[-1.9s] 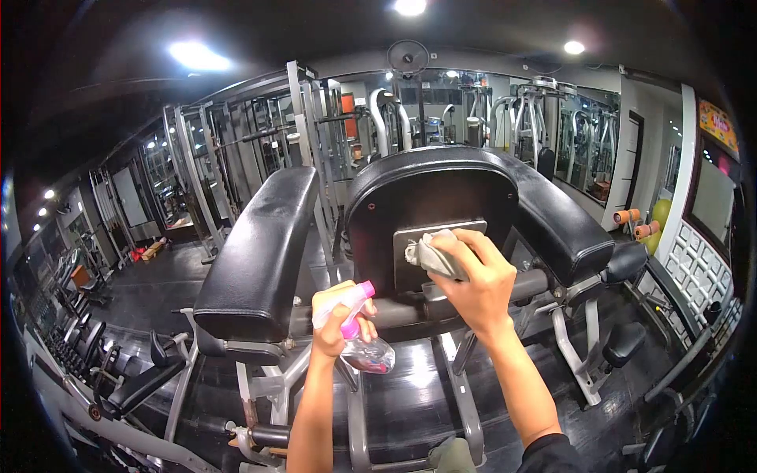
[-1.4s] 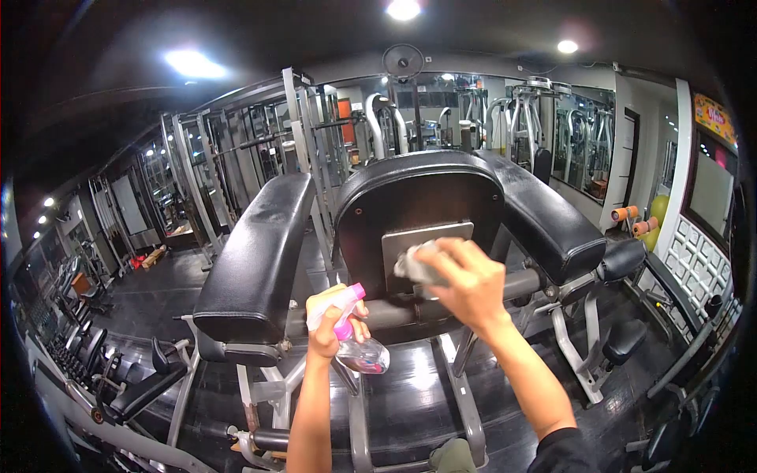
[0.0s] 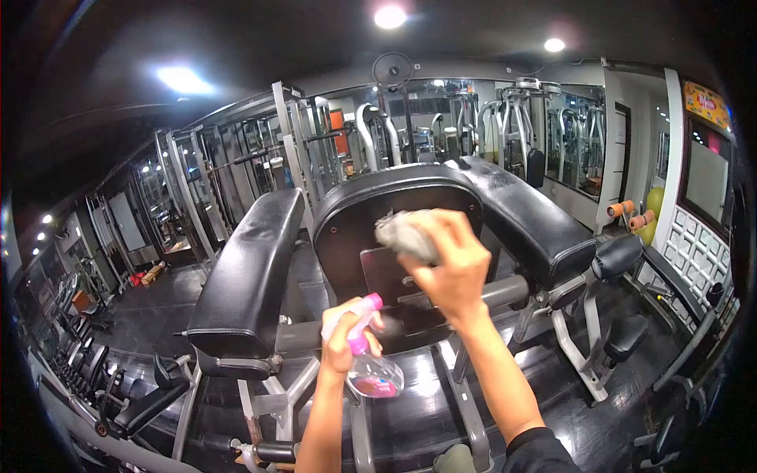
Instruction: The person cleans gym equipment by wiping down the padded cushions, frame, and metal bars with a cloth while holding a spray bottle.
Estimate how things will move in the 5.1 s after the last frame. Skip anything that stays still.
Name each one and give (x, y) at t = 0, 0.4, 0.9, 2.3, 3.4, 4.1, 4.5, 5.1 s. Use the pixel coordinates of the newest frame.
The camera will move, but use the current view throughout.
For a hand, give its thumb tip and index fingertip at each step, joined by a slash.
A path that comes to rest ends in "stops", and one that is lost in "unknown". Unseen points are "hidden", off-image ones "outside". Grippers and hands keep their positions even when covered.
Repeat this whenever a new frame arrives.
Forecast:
clear spray bottle with pink nozzle: (363, 352) (378, 340) (372, 342) (375, 340) (377, 340) (387, 377) (395, 397) (392, 398)
grey cleaning cloth: (406, 235) (433, 251) (415, 282) (445, 280) (472, 281) (491, 333) (464, 391) (436, 348)
left hand: (355, 309)/(378, 318) (368, 299)/(393, 306) (360, 300)/(387, 311) (370, 295)/(394, 303) (376, 298)/(394, 308) (390, 351)/(404, 342) (397, 376)/(399, 381) (390, 377)/(396, 386)
right hand: (408, 252)/(413, 220) (432, 260)/(440, 235) (427, 294)/(417, 272) (450, 288)/(449, 268) (465, 295)/(473, 272) (483, 336)/(493, 319) (463, 393)/(472, 374) (429, 348)/(447, 336)

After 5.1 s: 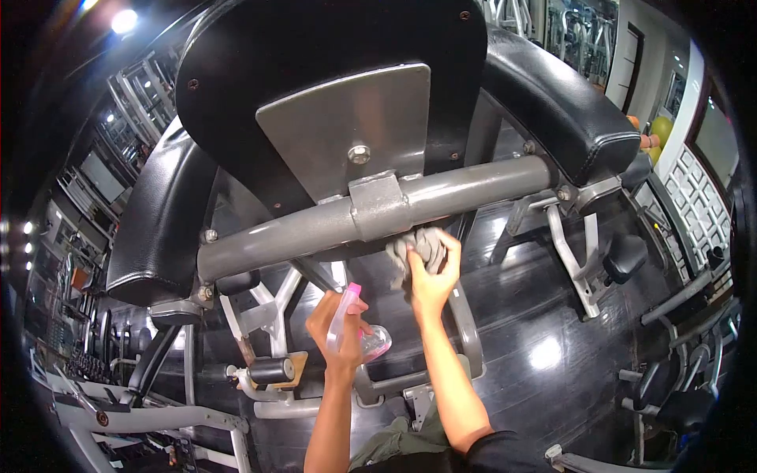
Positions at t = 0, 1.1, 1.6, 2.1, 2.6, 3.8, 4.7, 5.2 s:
clear spray bottle with pink nozzle: (357, 329) (360, 332) (367, 330) (370, 328) (367, 327) (300, 352) (280, 364) (285, 370)
grey cleaning cloth: (418, 251) (445, 235) (423, 241) (413, 254) (411, 260) (350, 270) (367, 256) (334, 266)
left hand: (352, 301)/(364, 309) (355, 299)/(366, 308) (363, 298)/(374, 308) (365, 296)/(378, 308) (360, 296)/(373, 306) (281, 326)/(303, 331) (266, 343)/(288, 342) (269, 344)/(291, 345)
right hand: (408, 251)/(431, 235) (427, 224)/(449, 209) (410, 234)/(433, 226) (405, 247)/(419, 239) (406, 254)/(421, 247) (341, 272)/(355, 257) (345, 246)/(370, 241) (315, 262)/(335, 242)

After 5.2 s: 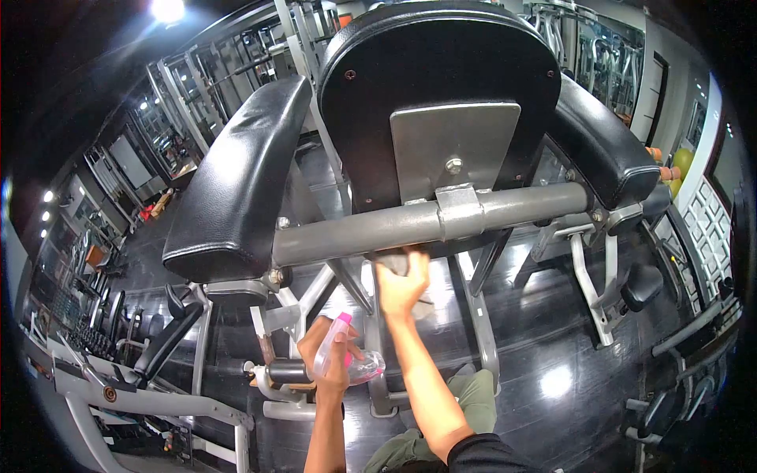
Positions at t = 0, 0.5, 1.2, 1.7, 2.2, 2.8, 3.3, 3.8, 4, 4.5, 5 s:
clear spray bottle with pink nozzle: (348, 357) (352, 359) (363, 357) (382, 357) (436, 334) (542, 320) (647, 327) (670, 356) (678, 342) (682, 280) (642, 237)
grey cleaning cloth: (395, 266) (393, 266) (443, 277) (459, 329) (526, 345) (589, 323) (644, 379) (654, 418) (666, 401) (688, 324) (649, 241)
left hand: (339, 330)/(353, 335) (339, 334)/(353, 335) (354, 329)/(367, 337) (382, 330)/(395, 335) (450, 310)/(459, 312) (559, 309)/(563, 312) (657, 323)/(653, 327) (679, 353)/(678, 356) (686, 337)/(684, 341) (688, 278)/(684, 282) (641, 229)/(641, 231)
right hand: (376, 261)/(399, 244) (379, 268)/(395, 251) (441, 273)/(455, 263) (465, 316)/(457, 309) (535, 343)/(531, 329) (594, 323)/(600, 304) (651, 376)/(652, 372) (662, 416)/(660, 416) (673, 399)/(670, 400) (692, 320)/(691, 321) (649, 235)/(644, 231)

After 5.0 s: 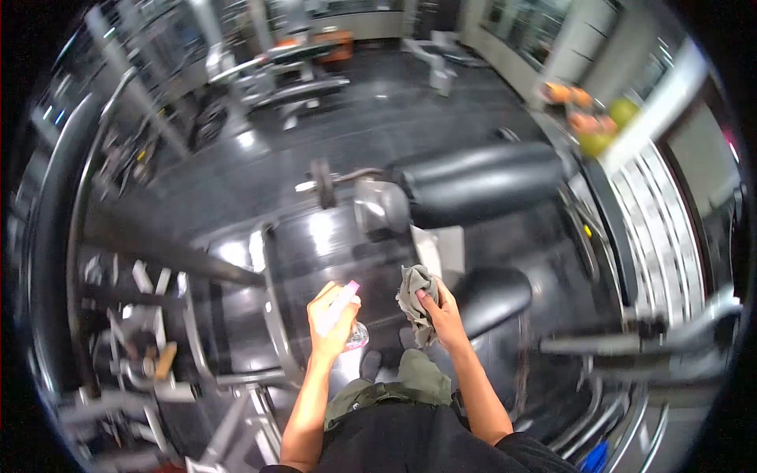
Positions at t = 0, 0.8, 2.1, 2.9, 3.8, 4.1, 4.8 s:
clear spray bottle with pink nozzle: (345, 320) (225, 426) (117, 430) (130, 448) (115, 418) (107, 411) (77, 364)
grey cleaning cloth: (418, 299) (228, 337) (56, 328) (81, 390) (52, 312) (56, 318) (54, 265)
left hand: (355, 302)/(356, 303) (196, 416)/(203, 411) (96, 430)/(96, 419) (110, 451)/(110, 438) (93, 413)/(102, 404) (87, 407)/(95, 398) (59, 363)/(69, 354)
right hand: (419, 290)/(418, 273) (221, 343)/(206, 321) (69, 338)/(45, 318) (98, 390)/(75, 395) (62, 322)/(41, 298) (66, 323)/(43, 302) (62, 279)/(47, 252)

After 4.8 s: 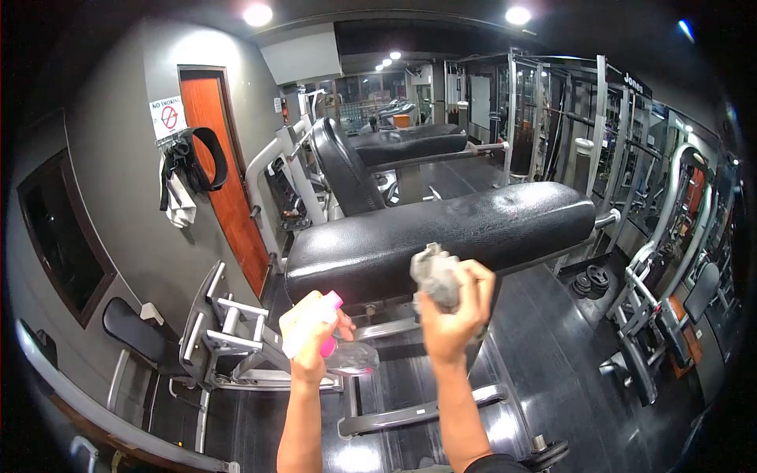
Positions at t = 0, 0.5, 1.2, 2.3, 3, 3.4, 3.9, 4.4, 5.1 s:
clear spray bottle with pink nozzle: (336, 344) (375, 328) (402, 317) (435, 315) (437, 315) (427, 323) (420, 324) (442, 316) (517, 288)
grey cleaning cloth: (435, 277) (503, 267) (447, 258) (495, 256) (479, 265) (487, 254) (533, 244) (547, 233) (527, 263)
left hand: (328, 320)/(344, 319) (366, 298)/(379, 300) (392, 288)/(401, 294) (438, 289)/(435, 294) (444, 288)/(443, 293) (437, 289)/(441, 297) (431, 289)/(438, 300) (447, 282)/(447, 293) (520, 254)/(516, 266)
right hand: (423, 289)/(446, 266) (494, 270)/(516, 250) (446, 280)/(458, 247) (487, 272)/(506, 242) (472, 278)/(488, 246) (475, 271)/(496, 239) (521, 247)/(540, 223) (537, 238)/(554, 214) (524, 277)/(535, 251)

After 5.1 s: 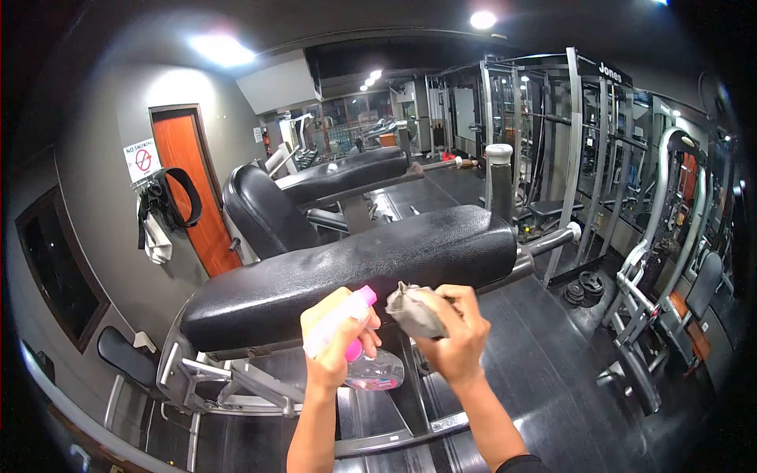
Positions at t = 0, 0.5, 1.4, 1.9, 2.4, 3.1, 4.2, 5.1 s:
clear spray bottle with pink nozzle: (361, 350) (367, 344) (375, 343) (394, 356) (400, 362) (318, 404) (214, 403) (200, 393)
grey cleaning cloth: (414, 311) (406, 305) (487, 263) (511, 259) (513, 263) (364, 363) (246, 372) (214, 368)
left hand: (357, 314)/(372, 322) (366, 310)/(374, 318) (370, 313)/(378, 319) (395, 329)/(399, 336) (403, 340)/(405, 342) (310, 387)/(319, 385) (214, 386)/(223, 391) (196, 376)/(208, 383)
right hand: (414, 326)/(422, 297) (408, 320)/(409, 288) (476, 277)/(495, 244) (501, 267)/(520, 241) (502, 269)/(522, 243) (355, 376)/(357, 348) (248, 372)/(239, 356) (225, 384)/(208, 358)

